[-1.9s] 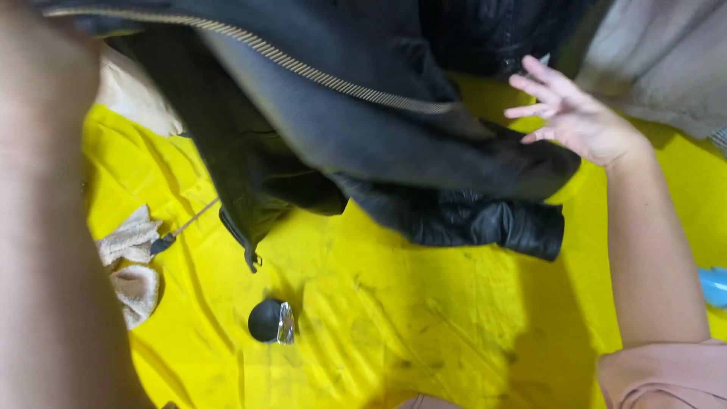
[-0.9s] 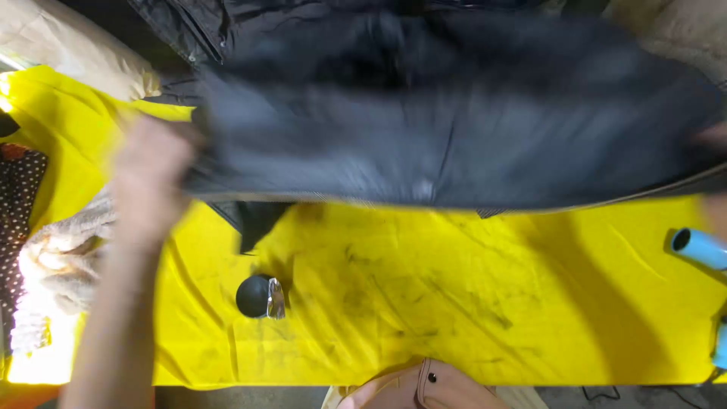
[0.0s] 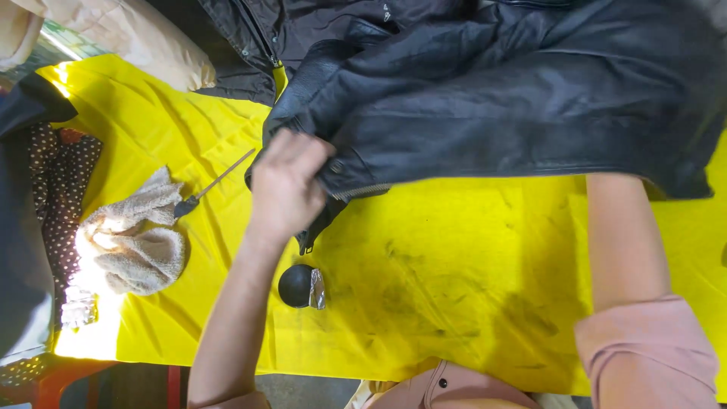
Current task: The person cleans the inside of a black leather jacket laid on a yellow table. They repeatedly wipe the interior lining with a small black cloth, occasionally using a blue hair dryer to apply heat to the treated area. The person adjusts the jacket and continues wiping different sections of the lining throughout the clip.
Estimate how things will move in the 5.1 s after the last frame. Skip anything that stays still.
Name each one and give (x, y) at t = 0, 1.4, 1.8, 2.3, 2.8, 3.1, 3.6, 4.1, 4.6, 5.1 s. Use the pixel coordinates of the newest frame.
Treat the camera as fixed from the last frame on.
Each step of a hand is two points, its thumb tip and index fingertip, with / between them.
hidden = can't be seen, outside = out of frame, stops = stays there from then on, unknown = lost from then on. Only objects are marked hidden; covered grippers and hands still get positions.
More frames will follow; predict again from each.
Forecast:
black leather jacket: (488, 102) (501, 195) (503, 199) (477, 197) (464, 197) stops
small black sponge pad: hidden hidden hidden hidden hidden hidden (365, 291) (363, 287) (336, 274) (378, 248)
left hand: (317, 169)/(334, 161) (420, 307)/(423, 289) (418, 307)/(416, 296) (377, 259)/(356, 235) (377, 256)/(358, 231) (376, 254)/(360, 230) (348, 254)/(371, 248) (326, 268)/(374, 245) (363, 275)/(323, 262) (395, 255)/(381, 242)
right hand: (519, 170)/(511, 151) (661, 351)/(706, 357) (427, 294)/(402, 292) (421, 266)/(421, 227) (399, 267)/(388, 222) (401, 264)/(401, 219) (401, 265)/(395, 232) stops

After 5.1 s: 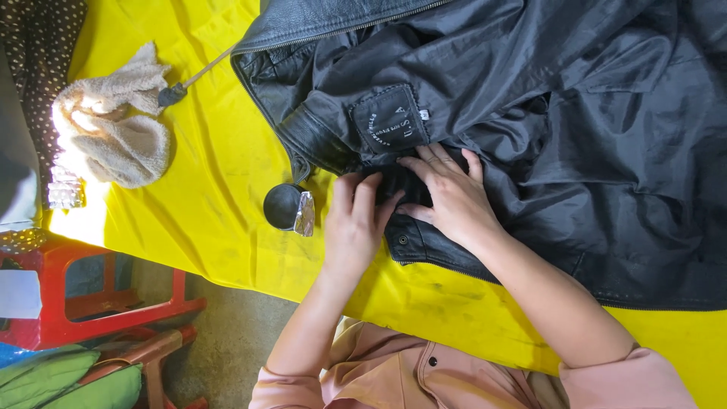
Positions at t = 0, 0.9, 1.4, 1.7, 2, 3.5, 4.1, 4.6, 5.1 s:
left hand: (393, 194)/(377, 175) (393, 185)/(393, 170) (395, 174)/(394, 169) (404, 194)/(407, 188) (384, 203)/(391, 182) (401, 204)/(405, 191) (390, 204)/(393, 191) (379, 193)/(388, 180) (399, 216)/(401, 216)
right hand: (403, 208)/(404, 162) (406, 209)/(410, 164) (406, 210)/(409, 162) (411, 211)/(409, 161) (408, 209)/(407, 162) (394, 159)/(398, 159) stops

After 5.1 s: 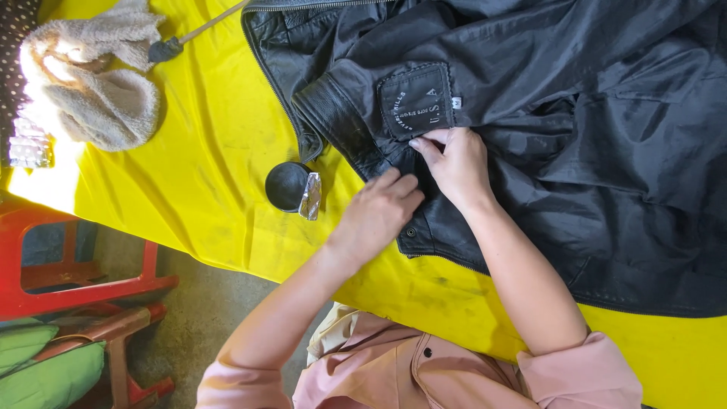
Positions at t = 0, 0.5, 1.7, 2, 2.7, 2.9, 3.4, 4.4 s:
left hand: (414, 203)/(416, 203) (411, 192)/(407, 199) (389, 228)/(399, 214) (406, 199)/(412, 185) (427, 209)/(427, 209) (442, 237)/(443, 239) (442, 245)/(441, 248) (434, 215)/(446, 204)
right hand: (417, 139)/(418, 139) (416, 141)/(418, 139) (438, 144)/(439, 140) (446, 183)/(461, 161) (452, 174)/(466, 168) (453, 169)/(466, 166) stops

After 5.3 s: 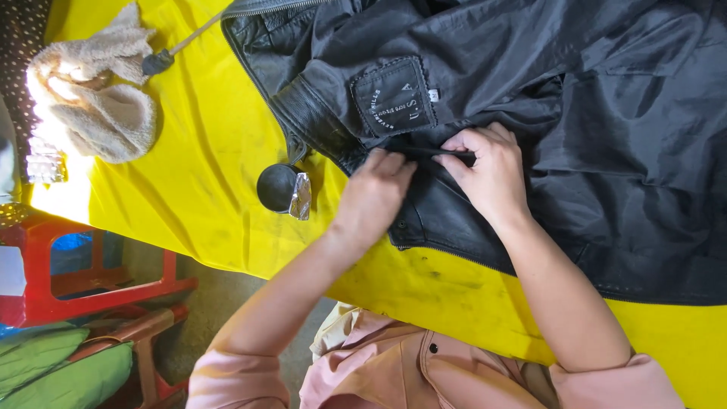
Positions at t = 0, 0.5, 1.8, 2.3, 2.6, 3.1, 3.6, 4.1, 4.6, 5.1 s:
small black sponge pad: hidden hidden (277, 182) (213, 186) (170, 231) (227, 220) (375, 210) hidden hidden hidden
left hand: (412, 179)/(417, 178) (385, 181)/(396, 169) (271, 198)/(280, 186) (198, 192)/(203, 176) (164, 245)/(175, 227) (218, 241)/(229, 222) (364, 225)/(367, 204) (442, 211)/(447, 197) (442, 209)/(451, 197) (408, 188)/(414, 182)
right hand: (442, 152)/(447, 149) (442, 151)/(447, 147) (440, 146)/(448, 143) (440, 146)/(447, 144) (441, 149)/(447, 141) (455, 189)/(448, 183) (457, 218)/(447, 196) (462, 234)/(473, 149) (463, 239)/(477, 148) (462, 241)/(478, 147)

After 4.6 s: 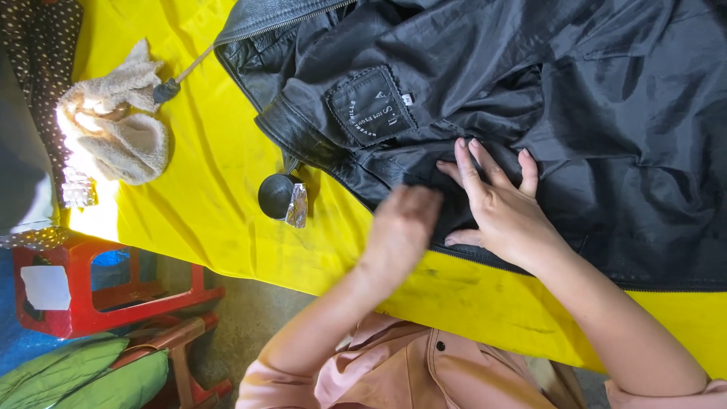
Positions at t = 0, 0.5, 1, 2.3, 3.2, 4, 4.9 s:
left hand: (429, 211)/(437, 199) (392, 193)/(397, 186) (402, 224)/(410, 219) (373, 172)/(380, 171) (383, 225)/(396, 225) (393, 243)/(411, 240) (487, 244)/(482, 211)
right hand: (450, 239)/(456, 149) (450, 242)/(457, 148) (451, 246)/(452, 151) (450, 249)/(453, 155) (449, 252)/(449, 154) (465, 225)/(454, 193) (493, 253)/(511, 184)

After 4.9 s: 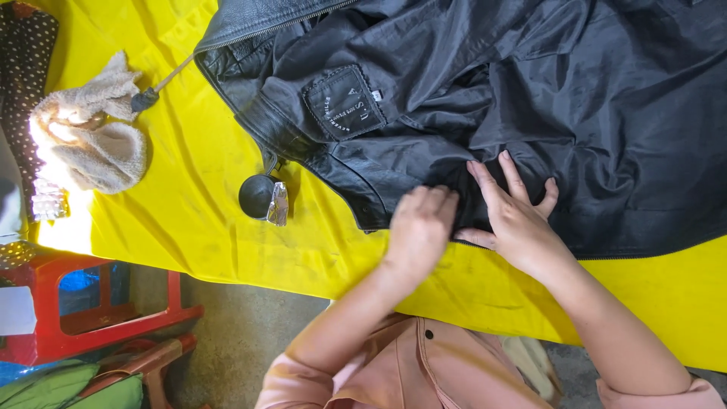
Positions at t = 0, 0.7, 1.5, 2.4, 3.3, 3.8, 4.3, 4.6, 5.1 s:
small black sponge pad: hidden hidden hidden hidden (408, 236) (395, 234) (355, 190) (325, 156) (274, 98)
left hand: (456, 224)/(449, 193) (423, 193)/(426, 193) (398, 187)/(408, 176) (420, 225)/(419, 220) (407, 235)/(410, 230) (390, 236)/(397, 228) (378, 192)/(384, 187) (439, 213)/(447, 206) (298, 142)/(317, 127)
right hand: (461, 229)/(472, 164) (442, 232)/(442, 142) (440, 236)/(446, 138) (445, 241)/(439, 144) (466, 250)/(438, 155) (466, 250)/(437, 156) (464, 250)/(441, 154) (464, 251)/(444, 154) (471, 228)/(447, 153)

